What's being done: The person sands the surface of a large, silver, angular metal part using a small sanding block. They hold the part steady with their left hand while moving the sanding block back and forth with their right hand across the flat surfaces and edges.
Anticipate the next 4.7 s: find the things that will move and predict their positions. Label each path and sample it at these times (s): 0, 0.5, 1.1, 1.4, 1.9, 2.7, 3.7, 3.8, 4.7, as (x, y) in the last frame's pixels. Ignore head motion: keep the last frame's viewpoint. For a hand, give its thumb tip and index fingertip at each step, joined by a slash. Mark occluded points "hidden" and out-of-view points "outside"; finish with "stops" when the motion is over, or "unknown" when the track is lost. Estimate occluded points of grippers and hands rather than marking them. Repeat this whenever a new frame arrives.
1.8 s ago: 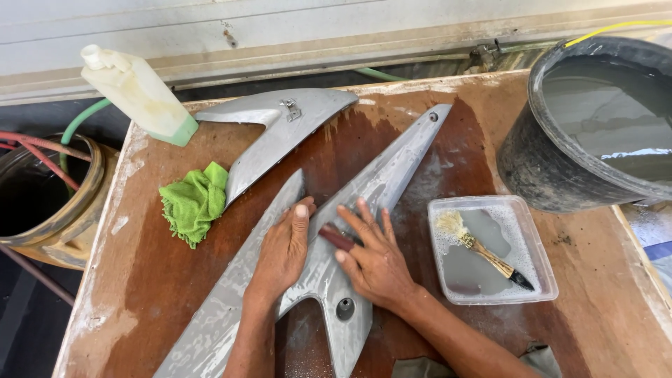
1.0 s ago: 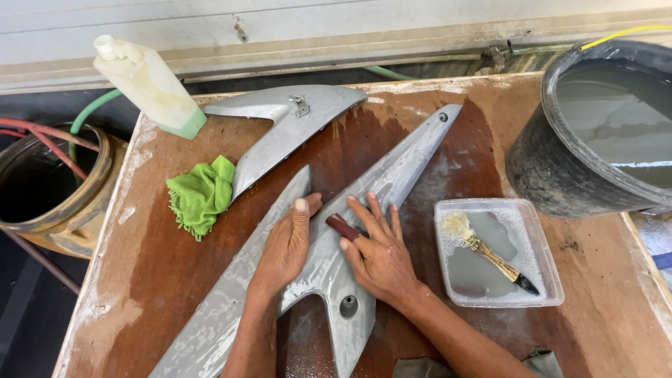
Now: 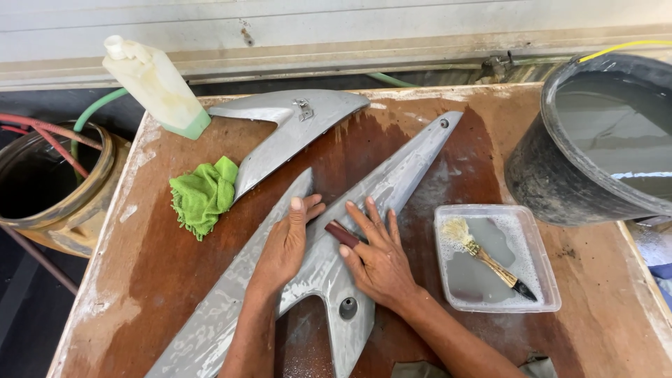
small dark red sanding block: (342, 233) (353, 234) (352, 246) (353, 249) (360, 239) (353, 247) (329, 261) (336, 250) (351, 231)
left hand: (295, 201)/(316, 202) (296, 203)/(318, 203) (318, 214)/(321, 204) (317, 218)/(322, 203) (325, 252)/(325, 203) (318, 225)/(325, 208) (305, 213)/(321, 207) (306, 214)/(321, 207) (310, 215)/(321, 210)
right hand: (343, 249)/(335, 236) (354, 247)/(344, 234) (357, 258)/(346, 247) (355, 265)/(344, 250) (362, 254)/(351, 236) (354, 260)/(345, 248) (333, 276)/(323, 266) (340, 262)/(327, 248) (347, 253)/(344, 224)

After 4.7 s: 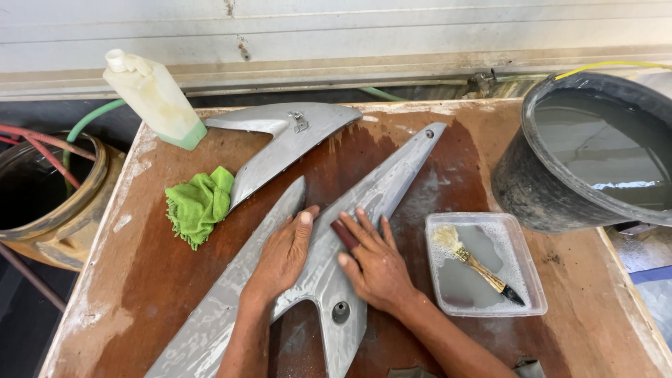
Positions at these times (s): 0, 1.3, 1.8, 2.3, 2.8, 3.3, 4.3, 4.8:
small dark red sanding block: (345, 235) (329, 270) (336, 263) (345, 248) (333, 283) (330, 285) (345, 251) (331, 272)
right hand: (342, 256)/(339, 229) (333, 296)/(316, 263) (341, 285)/(330, 272) (346, 268)/(338, 243) (336, 311)/(317, 278) (335, 310)/(316, 281) (344, 278)/(336, 241) (331, 296)/(323, 278)

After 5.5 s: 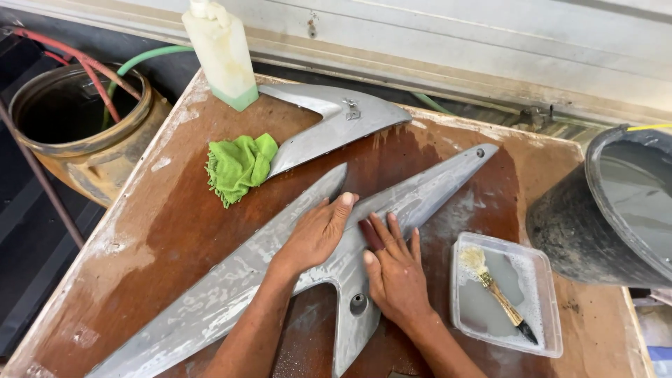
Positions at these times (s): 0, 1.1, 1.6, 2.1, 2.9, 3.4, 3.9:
small dark red sanding block: (371, 234) (350, 252) (359, 237) (362, 233) (347, 269) (355, 263) (370, 244)
left hand: (346, 200)/(354, 204) (340, 203)/(343, 230) (340, 205)/(348, 215) (339, 204)/(343, 225) (341, 207)/(346, 223) (342, 206)/(351, 205) (342, 205)/(348, 214)
right hand: (366, 255)/(367, 256) (346, 270)/(340, 245) (356, 254)/(357, 264) (358, 254)/(359, 260) (347, 295)/(337, 259) (358, 283)/(345, 249) (372, 264)/(364, 236)

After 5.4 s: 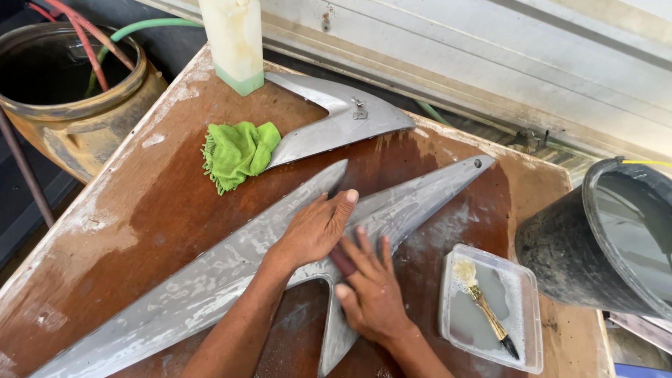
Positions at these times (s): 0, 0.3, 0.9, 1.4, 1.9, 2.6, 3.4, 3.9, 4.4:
small dark red sanding block: (342, 260) (381, 228) (420, 246) hidden hidden (421, 281) (395, 246) (388, 247) (378, 253)
large silver angular panel: (323, 260) (328, 257) (349, 260) (346, 259) (346, 259) (340, 251) (335, 263) (335, 265) (337, 269)
left hand: (349, 201)/(347, 216) (354, 198)/(349, 216) (380, 224)/(368, 200) (464, 330)/(467, 302) (484, 341)/(466, 324) (375, 223)/(369, 198) (362, 224)/(362, 209) (365, 224)/(366, 213) (367, 230)/(370, 219)
right hand: (339, 284)/(330, 247) (376, 249)/(370, 246) (423, 272)/(405, 238) (488, 308)/(503, 328) (486, 321)/(493, 330) (411, 308)/(413, 291) (385, 271)/(390, 232) (379, 272)/(383, 233) (368, 280)/(370, 242)

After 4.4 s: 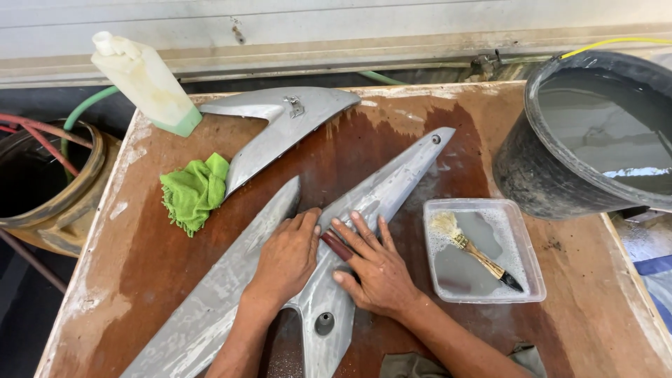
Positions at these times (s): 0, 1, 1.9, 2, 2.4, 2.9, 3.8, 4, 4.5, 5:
small dark red sanding block: (337, 246) (360, 223) (344, 241) (331, 254) (331, 257) (334, 258) (354, 253) (354, 259) (362, 242) (359, 254)
left hand: (316, 229)/(320, 216) (312, 227)/(316, 215) (308, 228)/(309, 207) (309, 223)/(309, 206) (312, 216)/(307, 206) stops
right hand: (335, 275)/(326, 238) (356, 242)/(351, 213) (341, 260)/(335, 231) (330, 277)/(324, 252) (332, 278)/(320, 251) (334, 284)/(324, 246) (352, 273)/(348, 239) (346, 286)/(345, 248) (356, 267)/(357, 238) (354, 279)/(353, 246)

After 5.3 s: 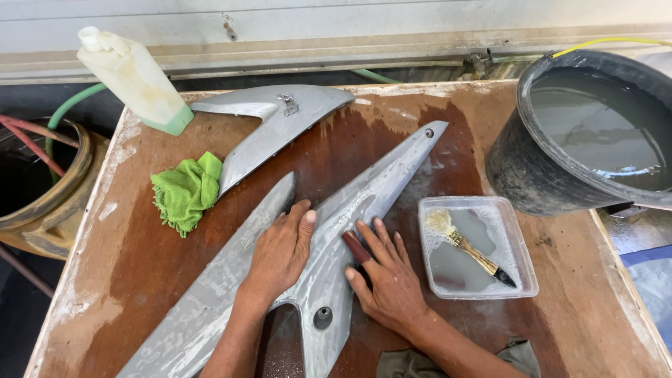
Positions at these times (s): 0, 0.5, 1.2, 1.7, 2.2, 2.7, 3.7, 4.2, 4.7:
small dark red sanding block: (356, 248) (360, 240) (336, 253) (344, 229) (344, 228) (340, 228) (348, 224) (346, 227) (345, 230)
right hand: (350, 273)/(349, 239) (354, 263)/(356, 241) (333, 277)/(328, 244) (341, 252)/(335, 218) (343, 249)/(336, 217) (338, 248)/(333, 217) (344, 248)/(339, 213) (341, 251)/(339, 217) (339, 255)/(338, 219)

